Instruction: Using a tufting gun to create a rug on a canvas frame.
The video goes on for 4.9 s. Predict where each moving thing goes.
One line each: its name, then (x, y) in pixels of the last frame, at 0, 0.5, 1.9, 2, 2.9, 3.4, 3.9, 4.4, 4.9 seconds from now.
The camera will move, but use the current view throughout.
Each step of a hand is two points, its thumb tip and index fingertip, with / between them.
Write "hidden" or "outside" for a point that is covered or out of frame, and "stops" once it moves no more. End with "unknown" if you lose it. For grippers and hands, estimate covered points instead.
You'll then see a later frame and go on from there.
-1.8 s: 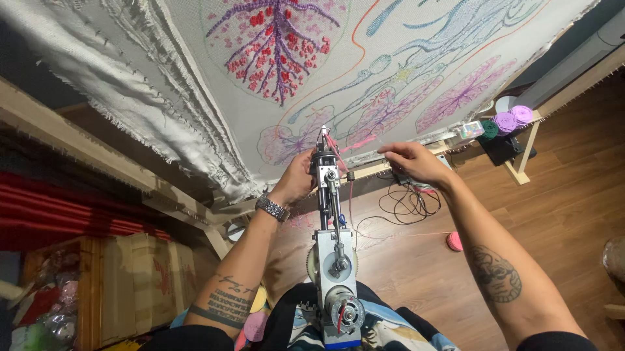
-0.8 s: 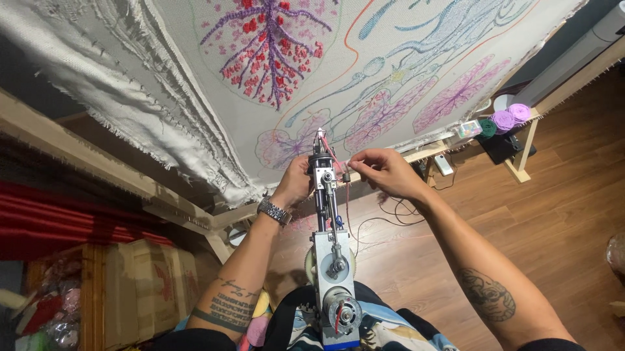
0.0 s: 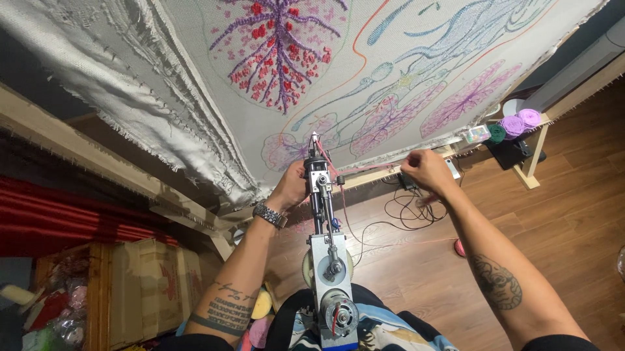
silver and blue tufting gun: (327, 252) (324, 252) (326, 245) (325, 244) (309, 246) (314, 248) (317, 254) stops
red-handled wire yarn threader: (427, 200) (432, 193) (364, 193) (358, 193) (386, 97) stops
pink yarn strand: (331, 164) (326, 165) (327, 158) (325, 158) (305, 176) (339, 197) (346, 200) (341, 196) (345, 203)
left hand: (326, 184)/(323, 177) (325, 182)/(323, 171) (336, 168)/(333, 163) (327, 167)/(326, 164) (301, 177)/(294, 153) (307, 185)/(294, 145) (307, 187)/(298, 148) (306, 188)/(292, 152) (309, 184)/(299, 168)
right hand: (404, 166)/(408, 168) (417, 163)/(419, 163) (365, 129)/(360, 128) (377, 105)/(374, 102) (354, 123)/(340, 121) (360, 218)/(366, 227) (371, 227)/(370, 220) (355, 205)/(353, 220) (364, 226)/(368, 237)

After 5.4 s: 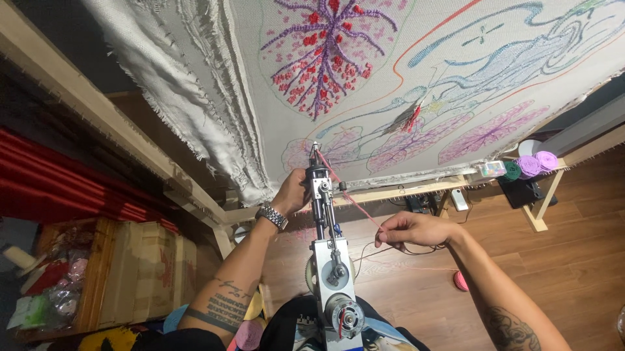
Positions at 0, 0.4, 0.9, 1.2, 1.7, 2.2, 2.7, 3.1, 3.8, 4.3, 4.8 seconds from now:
silver and blue tufting gun: (331, 254) (338, 250) (367, 202) (374, 179) (378, 178) (378, 178) (381, 176) (382, 180) (383, 179) (384, 181) (388, 182)
pink yarn strand: (361, 209) (365, 200) (381, 128) (391, 113) (398, 116) (393, 116) (389, 109) stops
left hand: (321, 186)/(318, 189) (331, 185)/(328, 185) (335, 130)/(341, 132) (335, 112)/(342, 113) (344, 112)/(347, 118) (341, 111)/(340, 119) stops
right hand: (380, 238)/(391, 249) (376, 228)/(377, 238) (409, 167)/(401, 153) (417, 154)/(412, 146) (417, 161)/(413, 153) (420, 162)/(414, 156) (415, 159)/(410, 146) (412, 155)/(409, 142) (409, 152)/(406, 140) stops

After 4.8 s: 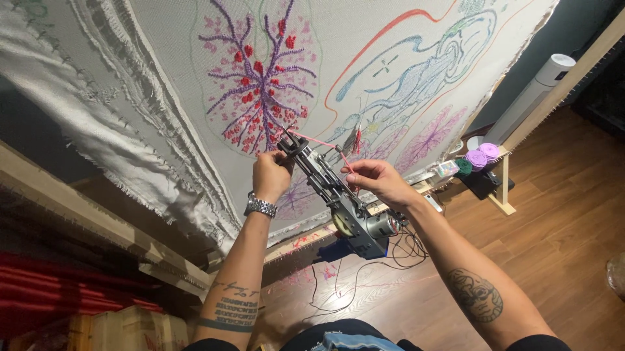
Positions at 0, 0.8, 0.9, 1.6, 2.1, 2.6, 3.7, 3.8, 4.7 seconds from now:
silver and blue tufting gun: (345, 205) (353, 201) (356, 195) (378, 174) (377, 164) (366, 161) (328, 168) stops
pink yarn strand: (325, 143) (298, 137) (298, 137) (300, 125) (310, 108) (304, 105) (278, 94) (275, 93) (270, 93)
left hand: (289, 160)/(290, 166) (282, 161)/(283, 167) (282, 165)/(285, 170) (303, 164)/(305, 165) (336, 163)/(323, 153) (332, 161)/(321, 152) (283, 154)/(276, 150) (283, 151)/(276, 149) (280, 146)/(272, 159)
right hand: (348, 179)/(344, 168) (398, 170)/(358, 174) (427, 180)/(387, 191) (389, 207)/(393, 209) (380, 210)/(383, 204) (364, 205)/(371, 203) (325, 209)/(327, 216) (316, 215)/(322, 220) (324, 200)/(326, 208)

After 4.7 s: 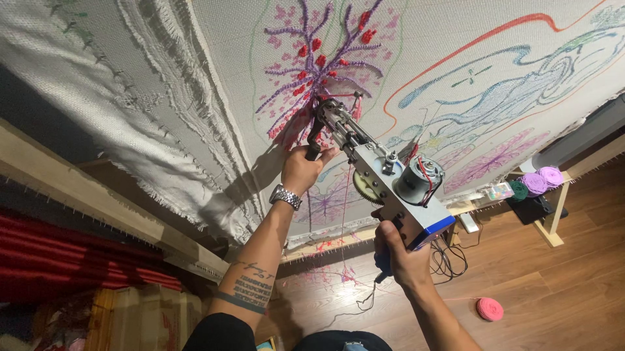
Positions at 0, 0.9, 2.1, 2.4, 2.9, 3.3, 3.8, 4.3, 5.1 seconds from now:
silver and blue tufting gun: (385, 181) (394, 173) (479, 216) (498, 223) (491, 224) (489, 226) (474, 223) (459, 215) (462, 215)
pink yarn strand: (345, 97) (363, 98) (398, 131) (416, 149) (416, 149) (416, 149) (416, 149) (382, 160) (373, 184)
left hand: (334, 151)/(323, 163) (344, 152)/(336, 147) (400, 181)/(403, 177) (347, 136)/(326, 127) (326, 124)/(325, 119) (350, 139)/(337, 146) (348, 169)/(357, 178) (390, 195)/(390, 174) (391, 198)/(394, 195)
right hand: (385, 223)/(383, 230) (400, 213)/(389, 216) (527, 298)/(482, 246) (544, 301)/(500, 247) (537, 304)/(494, 254) (535, 303)/(491, 259) (523, 300)/(478, 251) (507, 287)/(469, 239) (484, 283)/(478, 265)

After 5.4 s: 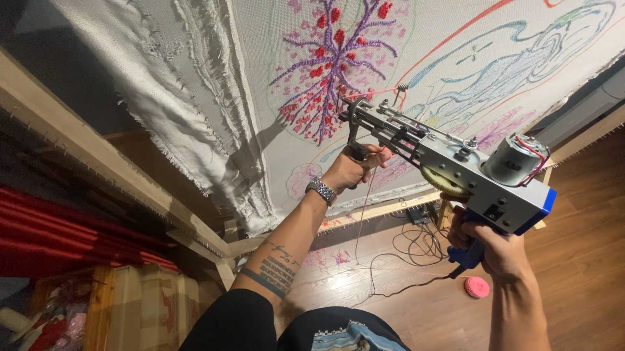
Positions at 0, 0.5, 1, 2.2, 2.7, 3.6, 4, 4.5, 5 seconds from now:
silver and blue tufting gun: (453, 170) (454, 171) (455, 168) (440, 160) (443, 162) (382, 148) (391, 137) (397, 141) (395, 131)
pink yarn strand: (379, 93) (383, 93) (380, 91) (376, 82) (379, 81) (352, 77) (363, 67) (368, 68) (374, 72)
left hand: (383, 158)/(382, 156) (389, 166)/(384, 167) (387, 151)/(394, 158) (381, 151)/(379, 155) (385, 150)/(384, 148) (322, 119)/(325, 117) (345, 125)/(339, 113) (346, 123)/(342, 117) (342, 113)/(337, 113)
right hand: (468, 229)/(466, 218) (470, 231)/(461, 209) (475, 225)/(466, 212) (448, 217)/(438, 196) (442, 219)/(440, 204) (389, 196)/(396, 182) (378, 186)/(383, 186) (388, 193)/(383, 172) (384, 181)/(373, 162)

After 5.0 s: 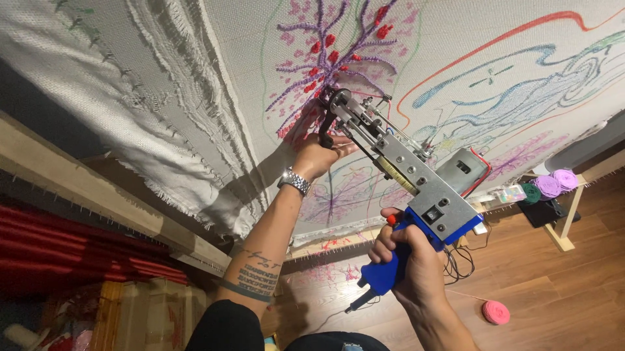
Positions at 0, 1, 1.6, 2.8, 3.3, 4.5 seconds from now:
silver and blue tufting gun: (410, 174) (466, 207) (488, 230) (512, 245) (507, 241) (495, 245)
pink yarn strand: (388, 112) (394, 126) (405, 140) (423, 157) stops
left hand: (353, 148)/(347, 146) (404, 185)/(403, 184) (411, 199)/(416, 194) (333, 109)/(329, 108) (315, 118)/(319, 121) (329, 108)/(330, 104)
right hand: (397, 235)/(385, 211) (474, 287)/(463, 251) (499, 313)/(476, 267) (511, 327)/(494, 281) (508, 323)/(489, 277) (501, 329)/(478, 284)

